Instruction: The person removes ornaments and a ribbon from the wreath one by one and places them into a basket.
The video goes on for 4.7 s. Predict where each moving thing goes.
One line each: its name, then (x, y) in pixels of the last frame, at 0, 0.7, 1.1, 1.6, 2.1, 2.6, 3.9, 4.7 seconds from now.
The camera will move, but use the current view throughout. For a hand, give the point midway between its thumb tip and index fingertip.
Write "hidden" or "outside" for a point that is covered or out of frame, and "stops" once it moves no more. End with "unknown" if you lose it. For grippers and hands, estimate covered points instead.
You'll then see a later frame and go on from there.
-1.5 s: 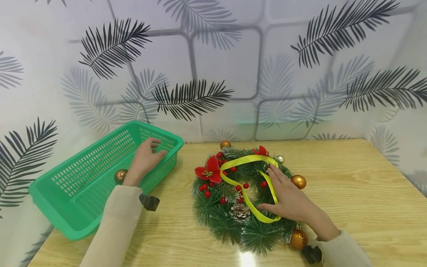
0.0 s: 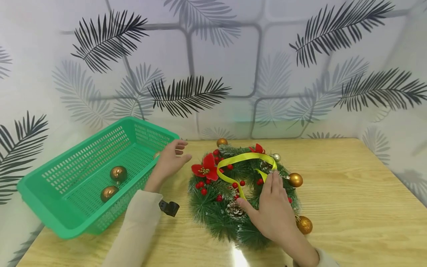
textured orange-gold ball ornament: (222, 143) (222, 143) (219, 145) (208, 150) (206, 153) (206, 154) (197, 159) (196, 158)
small pale gold ball ornament: (276, 157) (276, 157) (273, 155) (262, 150) (261, 146) (249, 146) stops
shiny gold ball ornament: (295, 179) (295, 179) (295, 176) (287, 164) (287, 159) (277, 155) stops
left hand: (193, 148) (199, 149) (199, 152) (199, 151) (204, 151) (203, 152) (200, 152) (200, 154)
right hand: (252, 181) (253, 181) (254, 182) (256, 178) (258, 175) (258, 173) unknown

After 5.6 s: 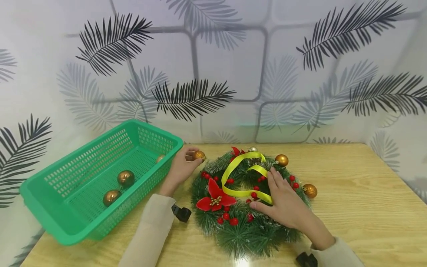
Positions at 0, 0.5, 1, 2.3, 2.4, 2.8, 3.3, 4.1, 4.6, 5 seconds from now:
textured orange-gold ball ornament: (199, 156) (198, 152) (194, 150) (172, 145) (168, 145) (157, 147) (151, 150) (147, 159) stops
left hand: (203, 153) (203, 150) (200, 148) (179, 142) (176, 142) (164, 144) (159, 147) (155, 154) stops

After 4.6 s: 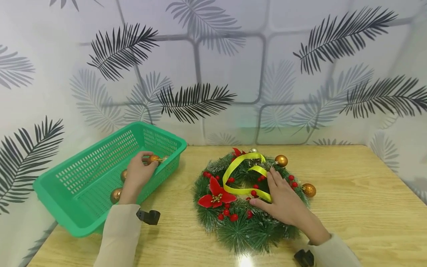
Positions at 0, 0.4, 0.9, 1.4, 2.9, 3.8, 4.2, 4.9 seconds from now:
green Christmas wreath with yellow ribbon: (250, 198) (250, 198) (250, 198) (250, 197) (247, 197) (246, 197) (245, 195) (243, 193)
small pale gold ball ornament: (254, 151) (254, 151) (254, 151) (254, 151) (249, 150) (235, 151) (232, 150) (227, 148)
shiny gold ball ornament: (282, 161) (282, 161) (282, 161) (282, 161) (277, 157) (263, 151) (260, 149) (254, 146)
left hand: (161, 155) (161, 155) (161, 155) (163, 152) (193, 153) (202, 153) stops

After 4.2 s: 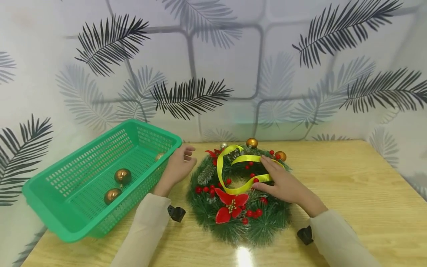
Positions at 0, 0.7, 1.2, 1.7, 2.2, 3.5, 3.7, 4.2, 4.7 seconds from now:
small pale gold ball ornament: (229, 148) (224, 146) (223, 147) (217, 150) (213, 151) (211, 150) (211, 150) (208, 147) (208, 142)
shiny gold ball ornament: (258, 147) (252, 143) (252, 144) (244, 143) stops
left hand: (199, 151) (199, 153) (202, 153) (201, 150) (211, 141) (219, 147) (217, 147) (213, 144) (214, 140)

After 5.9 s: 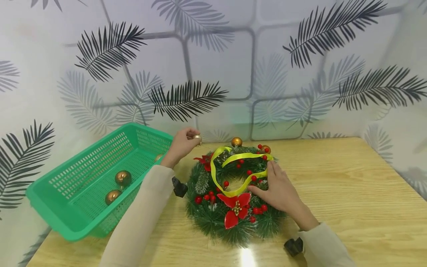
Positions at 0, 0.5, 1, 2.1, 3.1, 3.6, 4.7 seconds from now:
small pale gold ball ornament: (197, 139) (189, 140) (176, 142) (153, 148) (155, 157) stops
left hand: (203, 137) (196, 138) (183, 139) (160, 144) (161, 146) (166, 143) (187, 140)

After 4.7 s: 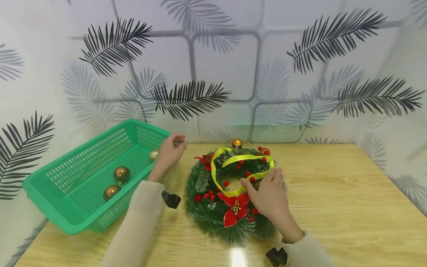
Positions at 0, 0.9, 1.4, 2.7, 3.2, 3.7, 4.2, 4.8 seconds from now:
shiny gold ball ornament: (237, 144) (226, 146) (216, 147) (207, 149) (206, 149) (205, 147) (204, 145) (201, 143)
left hand: (189, 139) (195, 142) (204, 139) (212, 139) (212, 146) (210, 145) (209, 144) (207, 141)
right hand: (257, 170) (255, 173) (253, 169) (250, 162) (250, 162) (259, 153) (254, 169) (252, 171)

